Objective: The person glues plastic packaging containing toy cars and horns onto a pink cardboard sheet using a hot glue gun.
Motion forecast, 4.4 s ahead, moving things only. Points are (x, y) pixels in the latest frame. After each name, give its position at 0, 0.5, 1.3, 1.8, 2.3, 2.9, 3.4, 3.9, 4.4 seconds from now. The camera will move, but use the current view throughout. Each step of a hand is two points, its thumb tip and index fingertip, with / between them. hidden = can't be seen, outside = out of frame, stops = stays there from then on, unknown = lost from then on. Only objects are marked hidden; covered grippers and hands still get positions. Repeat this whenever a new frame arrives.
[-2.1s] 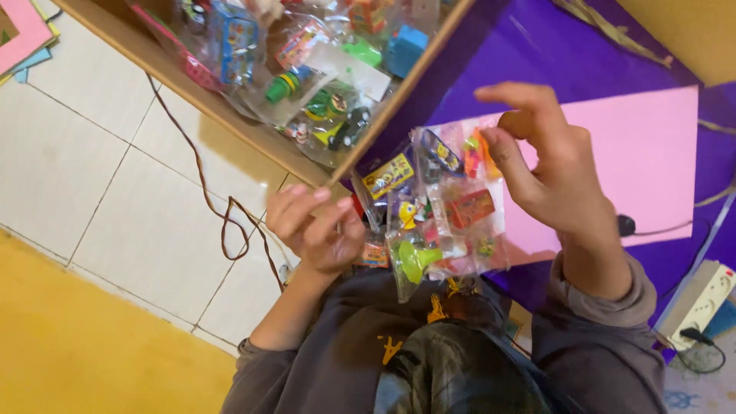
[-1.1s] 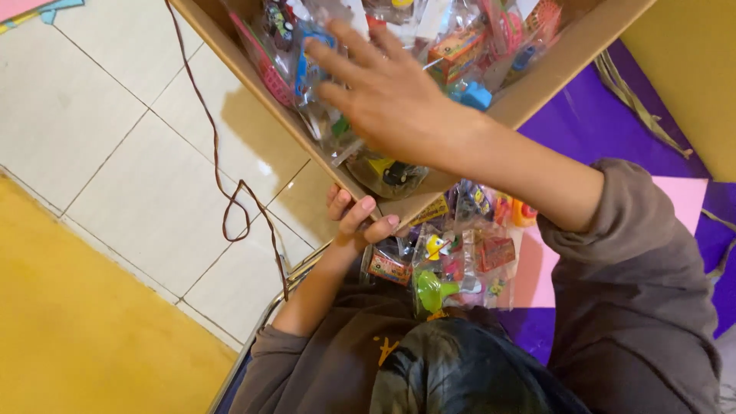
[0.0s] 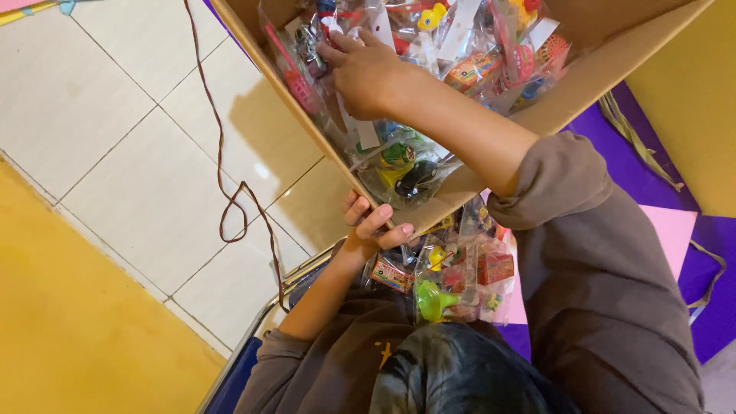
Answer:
bagged dark toy car: (309, 48) (421, 39) (647, 173) (631, 266) (623, 285) (622, 306) (573, 238) (562, 269) (557, 237)
hot glue gun: (592, 296) (592, 296) (592, 296) (592, 296) (592, 296) (592, 296) (592, 296) (592, 296) (561, 290)
cardboard box of toys: (431, 86) (420, 88) (365, 59) stops
left hand: (421, 232)/(410, 225) (405, 230)/(411, 220) (581, 197)/(576, 182) (629, 251)/(678, 222) (619, 265)/(632, 241) (621, 288)/(633, 262) (573, 209)/(588, 178) (570, 243)/(579, 227) (567, 205)/(578, 189)
right hand: (346, 93)/(337, 85) (465, 144)/(445, 67) (559, 256)/(575, 216) (624, 257)/(639, 245) (640, 280)/(641, 271) (642, 289)/(646, 290) (675, 319)/(682, 308) (559, 300)/(574, 287) (616, 328)/(620, 289)

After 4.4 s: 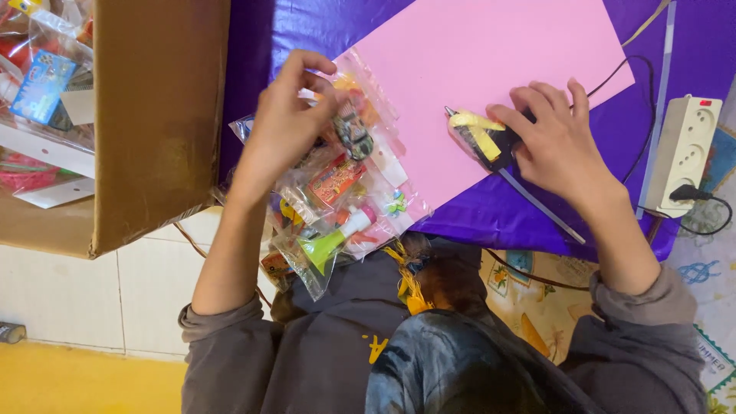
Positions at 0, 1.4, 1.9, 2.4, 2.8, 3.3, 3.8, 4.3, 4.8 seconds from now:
bagged dark toy car: (353, 133) (323, 134) (324, 139) (327, 140) (329, 142) (331, 144) (332, 146) (337, 141) (371, 142)
hot glue gun: (485, 138) (449, 120) (445, 117) (444, 116) (442, 115) (444, 118) (443, 127) (439, 143) (485, 126)
left hand: (337, 96)/(332, 72) (306, 103)/(297, 76) (306, 105)/(299, 82) (310, 108)/(302, 86) (312, 109)/(306, 87) (316, 112)/(309, 90) (318, 110)/(312, 91) (324, 107)/(315, 85) (360, 109)/(361, 84)
right hand: (531, 145)/(495, 109) (449, 145)/(446, 118) (444, 136)/(442, 114) (443, 131)/(439, 113) (440, 132)/(440, 113) (448, 135)/(441, 116) (451, 152)/(442, 120) (459, 141)/(447, 121) (489, 145)/(484, 129)

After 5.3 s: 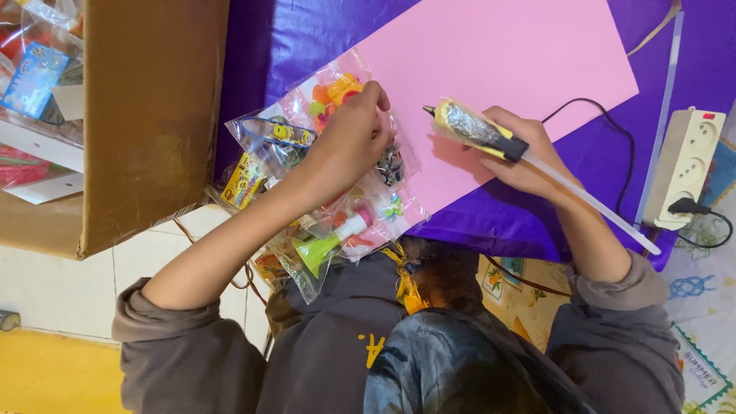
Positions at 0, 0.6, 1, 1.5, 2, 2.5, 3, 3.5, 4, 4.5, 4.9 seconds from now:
hot glue gun: (477, 130) (447, 119) (442, 121) (440, 124) (445, 127) (451, 128) (462, 138) (459, 134) (461, 126) (491, 131) (504, 141)
left hand: (387, 133)/(386, 109) (375, 118)/(382, 124) (379, 126)/(384, 115) (380, 128)/(385, 120) (379, 123)/(386, 118) (405, 140)/(391, 123) (396, 134)/(390, 127) (391, 132)/(390, 124) (403, 154)/(393, 145) (399, 156)/(392, 148) (406, 149)/(398, 143)
right hand: (481, 155)/(469, 131) (443, 155)/(434, 135) (440, 152)/(423, 125) (438, 157)/(420, 130) (434, 159)/(418, 149) (444, 163)/(428, 144) (443, 166)/(431, 152) (445, 165)/(433, 147) (444, 163)/(438, 141) (462, 159)/(459, 154) (486, 178)/(471, 163)

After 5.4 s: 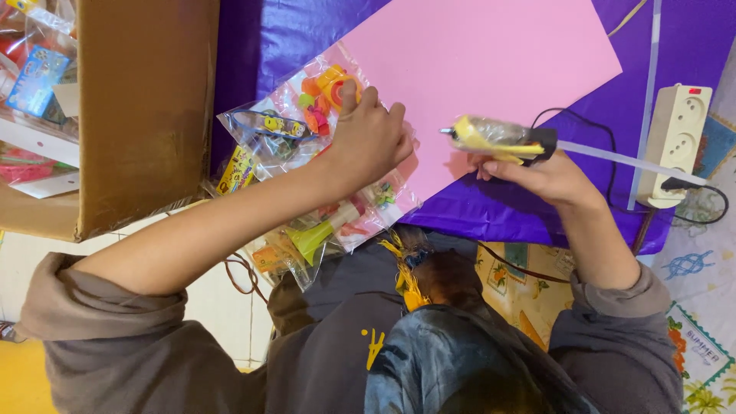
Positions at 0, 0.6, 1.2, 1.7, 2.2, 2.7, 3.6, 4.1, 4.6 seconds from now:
bagged dark toy car: hidden hidden (380, 110) (381, 109) (381, 109) (381, 108) (381, 109) (381, 109) (404, 142)
hot glue gun: (503, 138) (455, 145) (439, 131) (432, 131) (432, 132) (434, 133) (435, 138) (439, 141) (507, 134)
left hand: (408, 133)/(392, 123) (403, 99)/(365, 121) (404, 85)/(372, 94) (402, 80)/(383, 93) (400, 79)/(385, 88) (403, 78)/(388, 88) (402, 79)/(387, 89) (404, 79)/(389, 89) (408, 117)/(384, 125)
right hand: (489, 170)/(482, 168) (457, 164)/(462, 151) (430, 149)/(449, 139) (442, 152)/(445, 133) (444, 151)/(448, 135) (444, 153)/(451, 138) (445, 156)/(456, 146) (443, 160)/(458, 153) (517, 161)/(504, 148)

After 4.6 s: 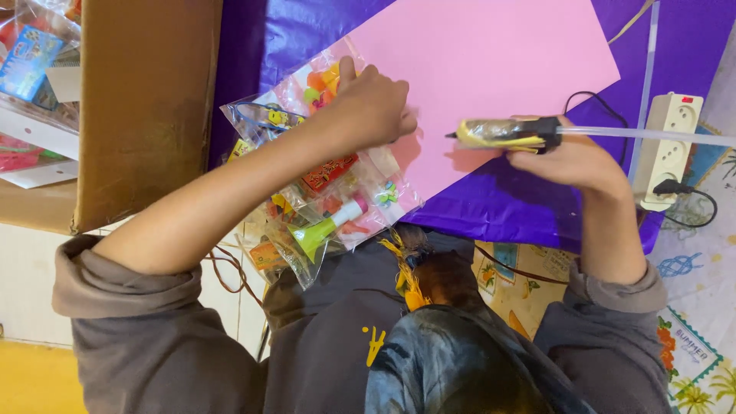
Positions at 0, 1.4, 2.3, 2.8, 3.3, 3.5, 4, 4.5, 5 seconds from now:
bagged dark toy car: (405, 140) hidden hidden hidden (398, 148) (398, 147) (411, 123) (413, 110) (415, 110)
hot glue gun: (507, 135) (473, 131) (476, 139) (478, 141) (467, 143) (465, 144) (467, 144) (439, 139) (438, 141)
left hand: (410, 115)/(385, 122) (402, 147)/(389, 131) (395, 135)/(386, 126) (388, 147)/(386, 135) (381, 160)/(380, 135) (391, 152)/(378, 128) (399, 118)/(372, 122) stops
right hand: (516, 161)/(504, 148) (482, 158)/(470, 141) (486, 164)/(476, 152) (484, 165)/(481, 149) (476, 167)/(467, 155) (475, 168)/(469, 154) (478, 166)/(474, 152) (435, 157)/(449, 145) (436, 158)/(446, 142)

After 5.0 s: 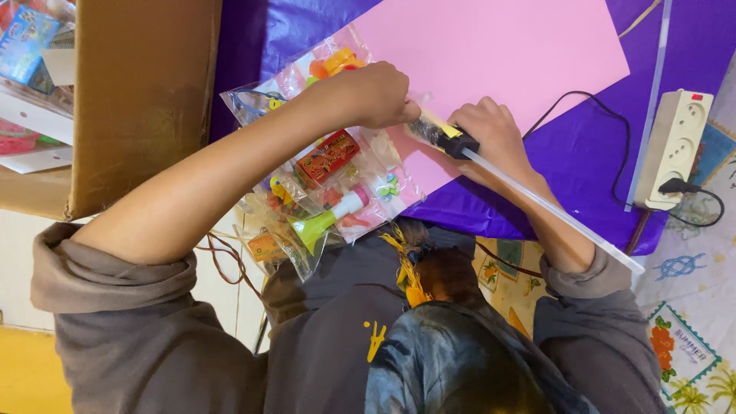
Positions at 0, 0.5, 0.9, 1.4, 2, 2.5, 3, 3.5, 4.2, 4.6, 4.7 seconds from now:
bagged dark toy car: (420, 103) (420, 104) (420, 104) (420, 117) (404, 141) (406, 140) (363, 125) hidden hidden hidden hidden
hot glue gun: (443, 136) (445, 137) (446, 139) (466, 151) (484, 132) (481, 133) (482, 136) (481, 145) (447, 146) stops
left hand: (408, 110)/(384, 115) (409, 113)/(387, 117) (412, 115)/(387, 117) (415, 120)/(390, 123) (387, 145)/(388, 119) (395, 153)/(388, 131) (400, 140)/(399, 129) (401, 131)/(399, 131) (397, 135)/(390, 130) stops
right hand: (440, 153)/(451, 137) (441, 156)/(455, 145) (442, 156)/(457, 148) (472, 161)/(485, 167) (490, 156)/(487, 146) (484, 160)/(480, 148) (485, 162)/(478, 152) (484, 170)/(484, 158) (441, 163)/(453, 153) (426, 161)/(447, 157) (425, 164)/(447, 156)

